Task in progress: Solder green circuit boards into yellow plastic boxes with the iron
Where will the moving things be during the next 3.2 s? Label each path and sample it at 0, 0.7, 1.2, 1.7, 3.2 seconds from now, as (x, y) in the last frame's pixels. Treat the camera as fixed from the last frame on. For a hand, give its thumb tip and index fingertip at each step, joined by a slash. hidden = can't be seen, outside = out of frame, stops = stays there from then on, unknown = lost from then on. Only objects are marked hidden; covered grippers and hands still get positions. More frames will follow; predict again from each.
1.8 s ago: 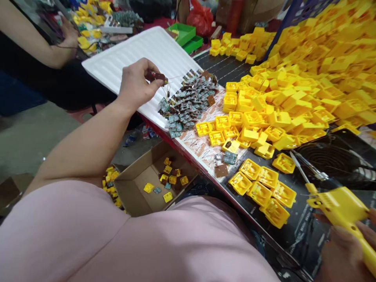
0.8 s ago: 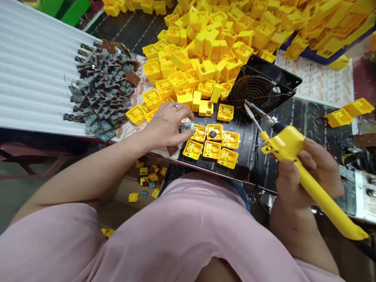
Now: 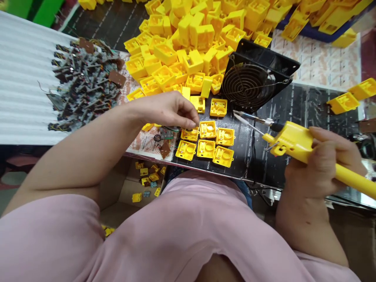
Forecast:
yellow soldering iron: (300, 143) (247, 143) (238, 143) (249, 141) (259, 144)
left hand: (198, 127)/(192, 124) (194, 123)/(196, 124) (198, 122)/(194, 123) (196, 123)/(195, 123) (197, 118)/(198, 121)
right hand: (317, 143)/(313, 130) (239, 151)/(249, 143) (229, 151)/(244, 155) (241, 149)/(258, 153) (253, 152)/(263, 135)

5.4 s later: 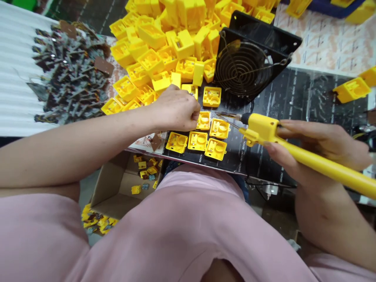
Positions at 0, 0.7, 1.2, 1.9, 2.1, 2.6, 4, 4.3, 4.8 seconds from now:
yellow soldering iron: hidden hidden hidden (223, 132) (228, 130) (231, 134) hidden (238, 166) (232, 163)
small green circuit board: hidden hidden (63, 96) (182, 151) (183, 155) (191, 159) hidden hidden hidden
left hand: (195, 120)/(190, 122) (12, 50)/(2, 46) (59, 79)/(65, 79) (191, 142)/(194, 133) (188, 147)/(193, 133) (198, 152)/(202, 148) (190, 133)/(189, 137) (188, 134)/(186, 138) (191, 133)/(185, 138)

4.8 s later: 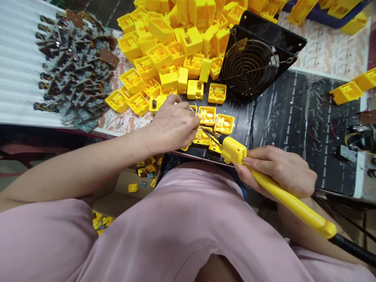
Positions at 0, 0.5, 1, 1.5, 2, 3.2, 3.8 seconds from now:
yellow soldering iron: (237, 154) (246, 152) (253, 153) (247, 159) (237, 159) (270, 127) (266, 154)
left hand: (194, 126)/(188, 132) (194, 125)/(187, 130) (192, 122)/(191, 129) (195, 132)/(190, 137) (193, 133)/(189, 138) (186, 147)/(191, 131) (194, 133)/(189, 139)
right hand: (228, 167)/(239, 168) (244, 163)/(254, 162) (249, 162)/(264, 149) (246, 168)/(251, 158) (233, 167)/(245, 173) (241, 147)/(237, 142) (262, 172)/(266, 152)

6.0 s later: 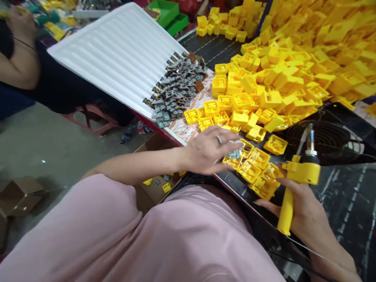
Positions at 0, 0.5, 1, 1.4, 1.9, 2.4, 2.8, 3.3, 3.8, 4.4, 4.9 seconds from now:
yellow soldering iron: (301, 174) (307, 176) (318, 180) (346, 186) (330, 195) outside (341, 249) (312, 234) (329, 242) (339, 242) (332, 245)
small green circuit board: hidden hidden (194, 105) (270, 181) (267, 186) hidden hidden hidden hidden hidden hidden
left hand: (230, 163)/(238, 144) (157, 102)/(154, 99) (204, 94)/(203, 101) (264, 174)/(264, 178) (298, 181)/(286, 180) (254, 169)/(245, 169) (258, 171)/(251, 171) (260, 172)/(251, 171) (260, 174)/(251, 174) (255, 171)/(257, 164) (256, 176)/(250, 178)

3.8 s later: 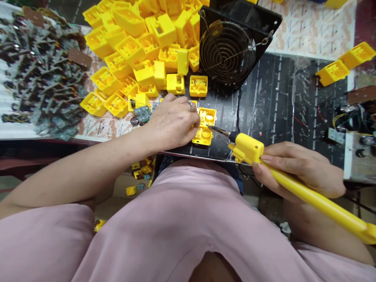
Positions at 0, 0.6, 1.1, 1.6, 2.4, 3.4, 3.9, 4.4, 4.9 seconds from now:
yellow soldering iron: (251, 151) (254, 147) (250, 154) (242, 159) (243, 160) hidden hidden (245, 86) (238, 99)
small green circuit board: hidden hidden hidden hidden hidden hidden outside (198, 129) (209, 122)
left hand: (196, 126)/(191, 131) (189, 126)/(191, 118) (192, 130)/(191, 135) (192, 134)/(187, 139) (193, 133)/(189, 137) outside/(12, 89) unknown
right hand: (248, 159)/(260, 162) (250, 157)/(269, 137) (249, 162)/(271, 142) (240, 173)/(252, 172) (241, 172)/(249, 175) unknown

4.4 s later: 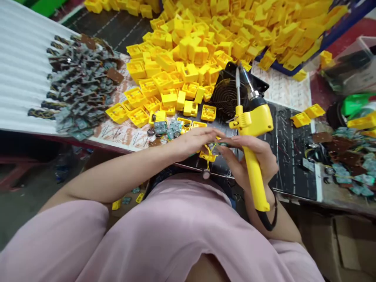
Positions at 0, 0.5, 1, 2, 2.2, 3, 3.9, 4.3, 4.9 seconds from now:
yellow soldering iron: (253, 124) (245, 130) (294, 150) (247, 152) (248, 153) (256, 152) (242, 155) (247, 156) (252, 153)
small green circuit board: (215, 146) (223, 142) hidden hidden hidden hidden hidden hidden hidden
left hand: (224, 134)/(223, 140) (235, 145)/(226, 147) (204, 129)/(204, 131) (206, 129)/(202, 133) (207, 129)/(201, 132) (207, 128)/(206, 130) (203, 136)/(197, 139) stops
right hand: (217, 147)/(228, 139) (214, 148)/(226, 139) (291, 175)/(306, 139) (241, 160)/(250, 164) (245, 160)/(255, 165) (253, 161)/(264, 152) (239, 164)/(248, 167) (253, 166)/(251, 167) (253, 162)/(254, 155)

